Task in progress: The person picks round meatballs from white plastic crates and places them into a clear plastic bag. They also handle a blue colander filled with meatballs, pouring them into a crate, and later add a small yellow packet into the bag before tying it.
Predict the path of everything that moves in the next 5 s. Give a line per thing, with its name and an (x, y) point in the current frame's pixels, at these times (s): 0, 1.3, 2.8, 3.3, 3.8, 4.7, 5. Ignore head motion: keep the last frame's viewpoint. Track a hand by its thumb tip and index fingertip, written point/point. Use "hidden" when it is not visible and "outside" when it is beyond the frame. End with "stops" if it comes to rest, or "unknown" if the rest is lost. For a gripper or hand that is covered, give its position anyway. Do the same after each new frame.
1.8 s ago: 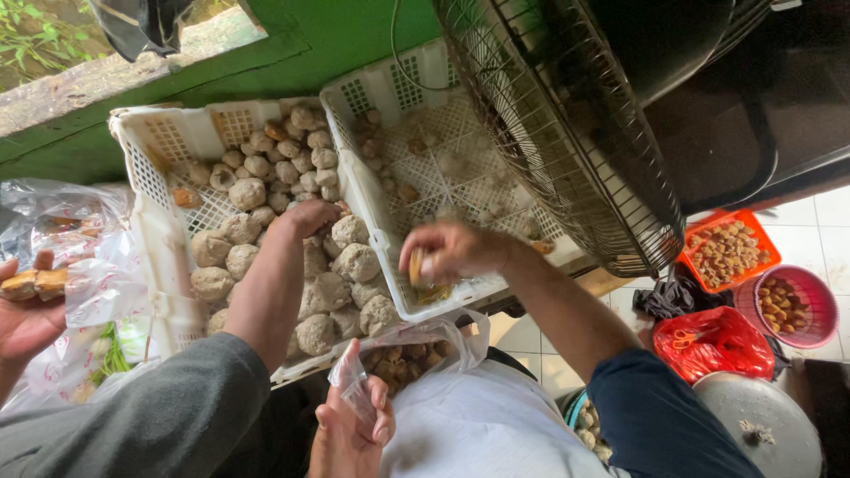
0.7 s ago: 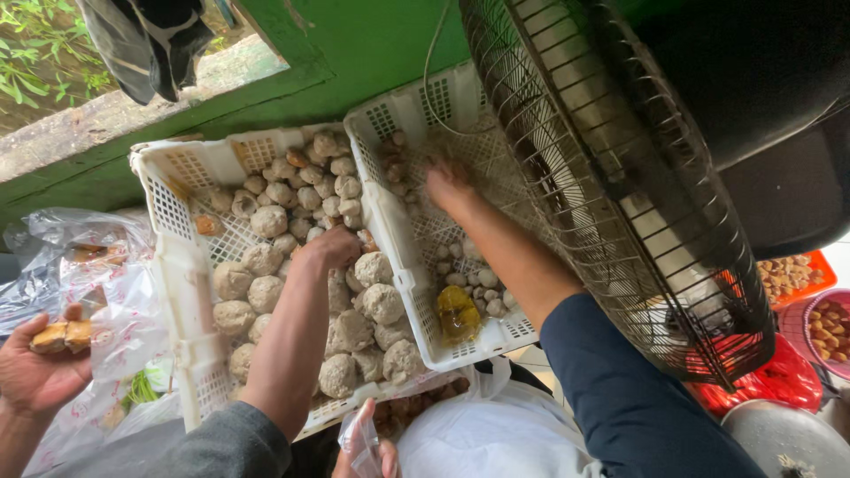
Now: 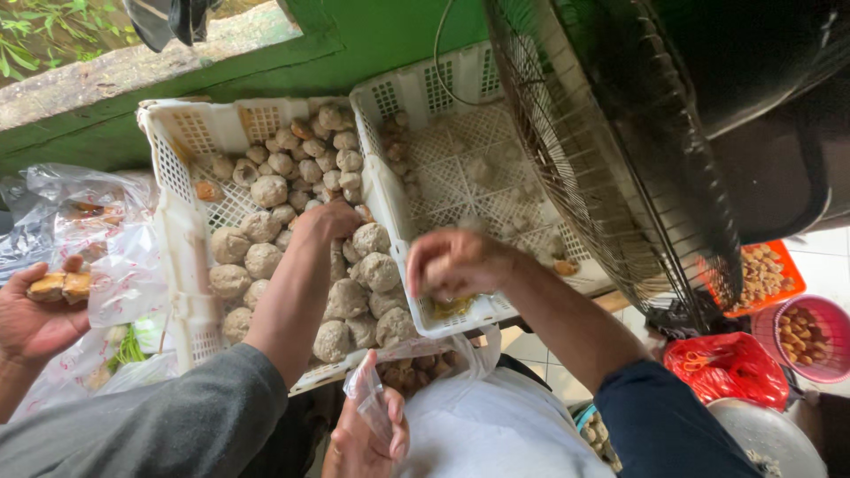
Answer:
clear plastic bag: (414, 369) (401, 366) (423, 376) (430, 379) (409, 348) (427, 378) (410, 384)
fried tofu piece: (564, 267) (564, 267) (564, 267) (564, 267) hidden hidden (512, 229)
left hand: (349, 233)/(346, 228) (339, 212)/(338, 218) (331, 226)/(328, 225) (316, 235)/(303, 223) (222, 351)/(292, 297) (335, 451)/(399, 375) (328, 447)/(384, 376)
right hand: (434, 277)/(423, 282) (411, 140)/(417, 122) (437, 218)/(435, 215) (392, 138)/(393, 129) (434, 155)/(430, 142) (580, 253)/(582, 250) (519, 223)/(510, 224)

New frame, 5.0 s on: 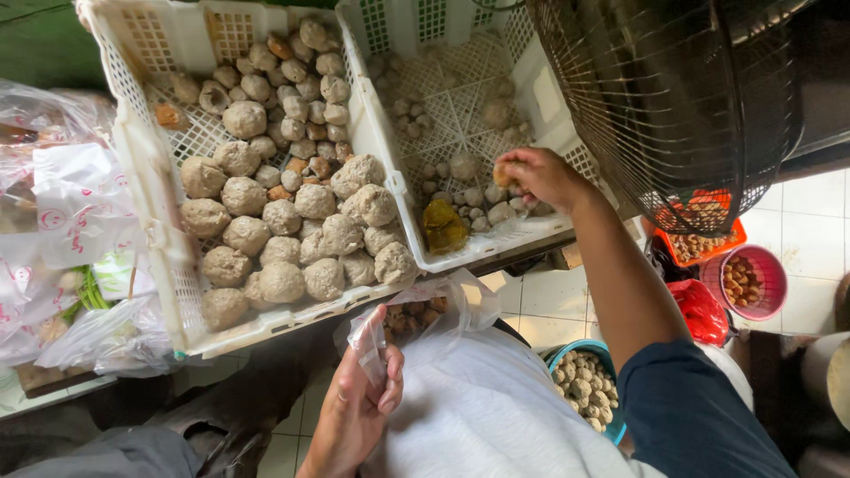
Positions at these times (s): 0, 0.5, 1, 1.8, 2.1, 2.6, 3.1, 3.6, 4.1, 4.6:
clear plastic bag: (414, 316) (390, 335) (396, 312) (371, 322) (377, 325) (381, 329) (366, 331) (363, 330) (347, 331) (351, 336)
fried tofu piece: (503, 173) (415, 327) hidden hidden hidden hidden hidden hidden hidden hidden
fried tofu piece: (297, 166) (297, 166) (297, 166) hidden hidden (298, 135) hidden hidden hidden hidden
left hand: (337, 375)/(381, 312) (334, 374)/(384, 310) (322, 388)/(374, 310) (324, 397)/(366, 317) (334, 397)/(374, 317) (326, 398)/(363, 313) (287, 414)/(353, 311) (297, 429)/(356, 328) (293, 426)/(347, 327) (296, 428)/(355, 333)
right hand: (508, 169)/(497, 171) (418, 338)/(404, 339) (345, 242)/(347, 240) (317, 184)/(302, 186) (311, 192)/(295, 195) (296, 151)/(286, 148) (388, 365)/(357, 352) (322, 148)/(319, 147) (316, 152)/(324, 151) (315, 166)/(292, 165)

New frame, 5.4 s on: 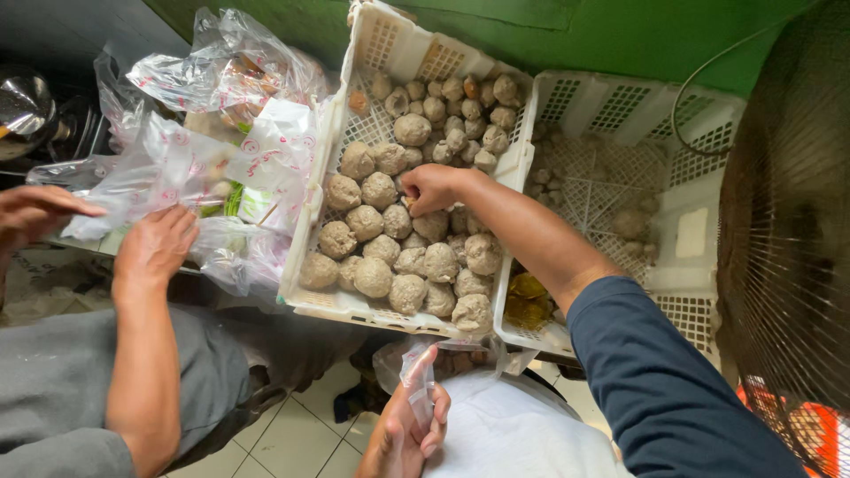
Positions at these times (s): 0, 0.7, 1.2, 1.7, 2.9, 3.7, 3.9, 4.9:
clear plastic bag: (444, 361) (443, 358) (448, 346) (423, 342) (393, 370) (408, 345) stops
small grey meatball: hidden hidden hidden hidden hidden (418, 175) (418, 175) (427, 96)
left hand: (374, 423)/(434, 353) (359, 406)/(441, 330) (375, 385)/(433, 332) (416, 384)/(423, 343) (297, 422)/(394, 336) (321, 421)/(395, 342) (324, 416)/(398, 338) (328, 415)/(404, 337)
right hand: (414, 212)/(416, 195) (440, 387)/(418, 365) (484, 85)/(480, 74) (392, 91)/(383, 70) (432, 393)/(414, 386) (443, 200)/(428, 189) (440, 198)/(429, 179) (430, 101)/(429, 74)

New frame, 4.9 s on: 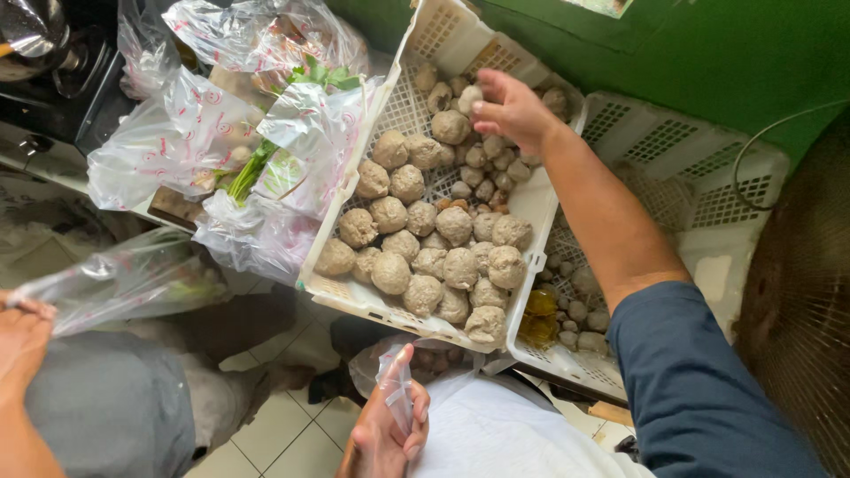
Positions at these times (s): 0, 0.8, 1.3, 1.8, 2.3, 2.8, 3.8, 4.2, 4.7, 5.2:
clear plastic bag: (420, 361) (427, 356) (425, 361) (423, 367) (423, 385) (423, 402) (412, 364) (405, 356) stops
fried tofu piece: (445, 204) hidden hidden hidden hidden (456, 362) hidden hidden hidden hidden
large grey meatball: (454, 224) (454, 224) (454, 224) (454, 224) (454, 224) (454, 224) (454, 224) (443, 221) (435, 127) (441, 127)
left hand: (337, 434)/(411, 350) (345, 422)/(416, 347) (343, 426)/(415, 349) (343, 432)/(416, 354) (347, 450)/(422, 364) (341, 458)/(421, 364) (315, 445)/(400, 360) (321, 438)/(402, 355) (315, 444)/(394, 357) (322, 434)/(404, 354)
right hand: (474, 106)/(476, 76) (434, 193)/(426, 187) (438, 205)/(424, 205) (446, 204)/(439, 190) (447, 200)/(445, 188) (457, 359)/(442, 363) (460, 218)/(455, 201) (448, 238)/(435, 211) (421, 125)/(425, 110) (482, 237)/(484, 225)

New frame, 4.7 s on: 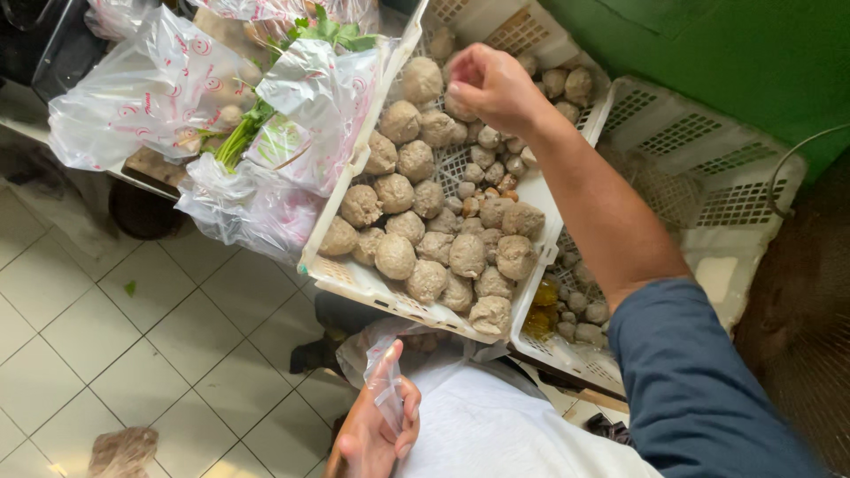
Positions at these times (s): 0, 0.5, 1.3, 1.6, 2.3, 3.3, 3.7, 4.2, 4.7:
clear plastic bag: (405, 348) (414, 351) (414, 361) (411, 358) (406, 352) (397, 351) (401, 363) (421, 394) (412, 418)
large grey meatball: (523, 220) (523, 220) (523, 220) (523, 220) (523, 220) (428, 66) (474, 97) hidden hidden
left hand: (322, 445)/(400, 348) (334, 439)/(413, 348) (341, 445)/(414, 348) (336, 447)/(407, 346) (334, 434)/(406, 343) (328, 444)/(399, 346) (341, 448)/(408, 351) outside/(411, 374) outside/(411, 390)
right hand: (449, 99)/(453, 81) (494, 225)/(496, 212) (504, 228)/(483, 220) (502, 234)/(486, 212) (507, 231)/(490, 215) (447, 11)/outside (487, 215)/(467, 207) (493, 223)/(472, 211) (498, 222)/(484, 210)

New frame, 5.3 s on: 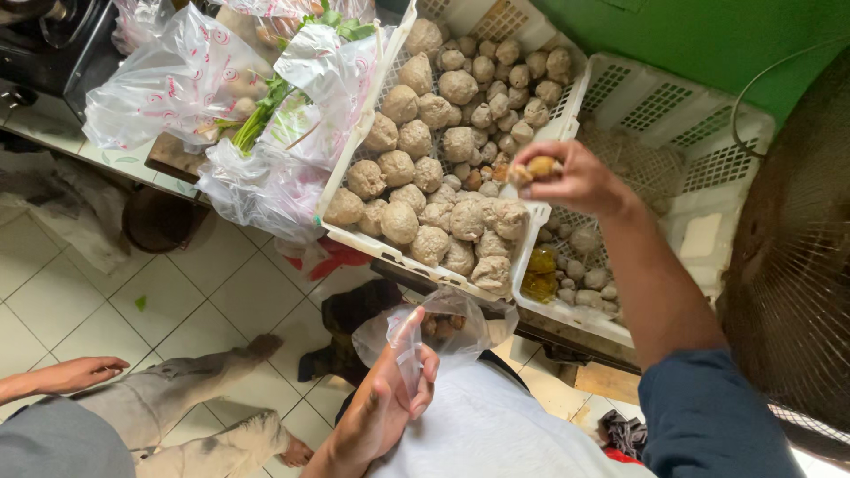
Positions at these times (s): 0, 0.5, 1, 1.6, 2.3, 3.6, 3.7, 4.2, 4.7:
clear plastic bag: (433, 329) (441, 317) (421, 304) (427, 310) (423, 309) (402, 285) (404, 286) (408, 295) (413, 299)
left hand: (367, 381)/(422, 312) (347, 363)/(421, 296) (346, 371)/(406, 305) (348, 366)/(412, 300) (326, 370)/(399, 305) (330, 357)/(386, 295) (332, 356)/(388, 295) (332, 369)/(390, 304) (340, 374)/(400, 307)
right hand: (516, 197)/(508, 186) (475, 276)/(468, 275) (512, 178)/(506, 171) (518, 162)/(505, 142) (507, 164)/(503, 153) (485, 143)/(483, 139) (488, 177)/(470, 168) (477, 189)/(463, 172) (471, 190)/(472, 183)

